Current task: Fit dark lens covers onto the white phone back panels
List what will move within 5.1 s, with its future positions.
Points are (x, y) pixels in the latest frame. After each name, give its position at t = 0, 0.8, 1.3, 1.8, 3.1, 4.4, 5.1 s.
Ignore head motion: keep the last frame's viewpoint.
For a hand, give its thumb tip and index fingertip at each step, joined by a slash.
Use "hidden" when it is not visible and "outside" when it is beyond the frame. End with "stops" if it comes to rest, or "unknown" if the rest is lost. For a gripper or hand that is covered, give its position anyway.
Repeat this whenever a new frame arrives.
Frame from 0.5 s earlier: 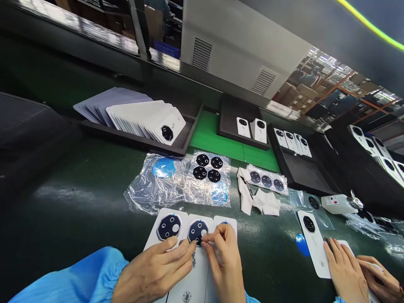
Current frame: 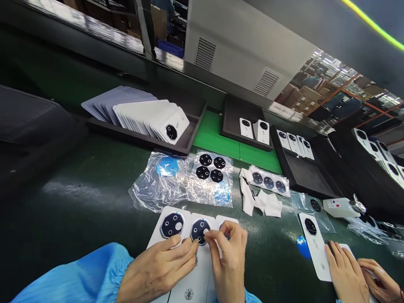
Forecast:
left hand: (187, 256)/(195, 254) (186, 256)/(193, 255) (184, 257)/(192, 255) (187, 258)/(195, 257) (187, 260)/(195, 256) (182, 249)/(188, 248) (185, 248)/(192, 247)
right hand: (211, 233)/(202, 234) (210, 231)/(202, 238) (208, 233)/(202, 240) (212, 227)/(207, 235) (212, 230)/(204, 238) (227, 251)/(218, 249) (219, 238)/(215, 236)

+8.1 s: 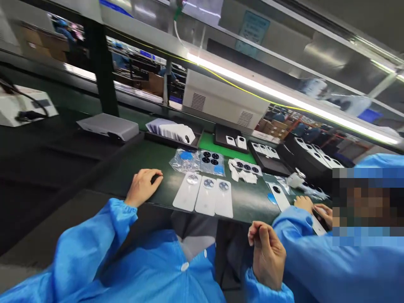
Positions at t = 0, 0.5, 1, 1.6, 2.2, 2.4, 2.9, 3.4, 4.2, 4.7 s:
right hand: (261, 225)/(253, 225) outside (299, 267)/(292, 262) (270, 225)/(264, 230) (240, 181)/(238, 187) (220, 168)/(220, 175) (199, 174)/(197, 176) (198, 176)/(196, 177) (195, 170)/(192, 174) (195, 168)/(191, 174)

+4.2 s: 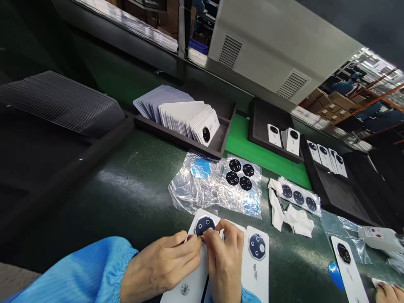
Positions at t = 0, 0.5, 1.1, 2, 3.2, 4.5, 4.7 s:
left hand: (194, 252)/(199, 250) (194, 254)/(199, 250) (194, 251)/(196, 252) (193, 244)/(195, 241) (192, 246)/(194, 244) (190, 248)/(198, 250) (197, 246)/(203, 247)
right hand: (215, 233)/(207, 236) (216, 234)/(206, 236) (232, 228)/(225, 232) (206, 230)/(192, 230) (210, 226)/(203, 230) unknown

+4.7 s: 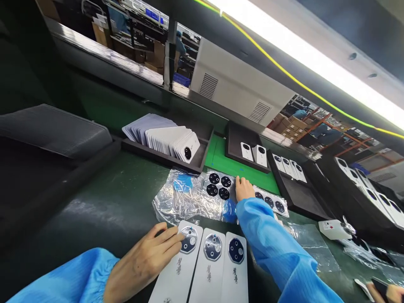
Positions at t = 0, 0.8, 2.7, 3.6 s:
left hand: (177, 244)/(183, 249) (185, 240)/(193, 247) (230, 297)/(233, 289) outside/(232, 291)
right hand: (231, 185)/(232, 180) (304, 286)/(290, 263) (248, 251)/(241, 242) (235, 238)/(236, 242)

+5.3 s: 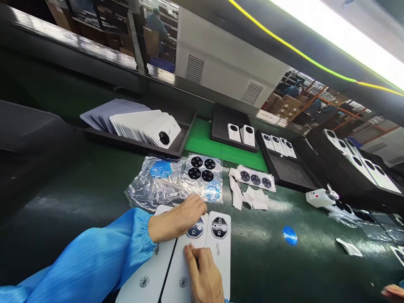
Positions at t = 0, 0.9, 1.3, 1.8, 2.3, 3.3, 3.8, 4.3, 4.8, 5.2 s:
white phone back panel: (153, 252) (153, 252) (153, 252) (153, 252) (153, 252) (153, 252) (153, 252) (153, 252) (159, 246) (161, 243)
blue protective film: (165, 222) (165, 222) (165, 222) (166, 223) (152, 228) (153, 178) (161, 183) (153, 181) stops
blue protective film: (195, 226) (175, 275) (153, 267) (153, 263) (153, 262) (165, 174) (166, 174) (163, 180) stops
blue protective film: hidden (183, 280) (155, 268) (155, 264) (154, 263) (167, 176) (168, 176) (166, 181) stops
left hand: (194, 211)/(200, 221) (168, 242)/(171, 245) (164, 208)/(172, 209) (165, 210)/(172, 219) (144, 226)/(158, 228) (144, 174)/(157, 175) (153, 185)/(164, 186) (148, 243)/(160, 221) (146, 256)/(153, 225) (159, 235)/(161, 194)
right hand: (189, 260)/(182, 243) (182, 261)/(178, 265) (156, 251)/(152, 258) (157, 250)/(155, 253) (154, 247)/(155, 254) (159, 170)/(161, 171) (166, 166)/(164, 162) (188, 243)/(183, 235) (179, 212)/(174, 206) (182, 203)/(180, 203)

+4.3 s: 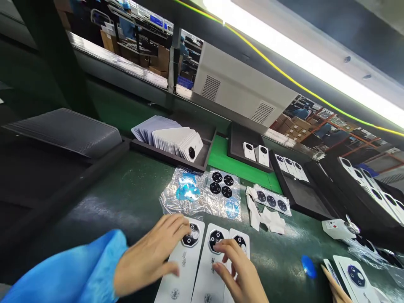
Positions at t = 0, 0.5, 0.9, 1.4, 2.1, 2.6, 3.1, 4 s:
white phone back panel: (183, 263) (184, 258) (192, 255) (197, 223) (198, 208) stops
left hand: (178, 254)/(191, 233) (171, 267)/(182, 236) (195, 246)/(189, 207) (207, 213)/(199, 188) (205, 199)/(200, 181) stops
right hand: (217, 259)/(212, 249) (203, 226)/(199, 219) (212, 218)/(211, 218) (224, 190)/(225, 186) (227, 197)/(225, 187) stops

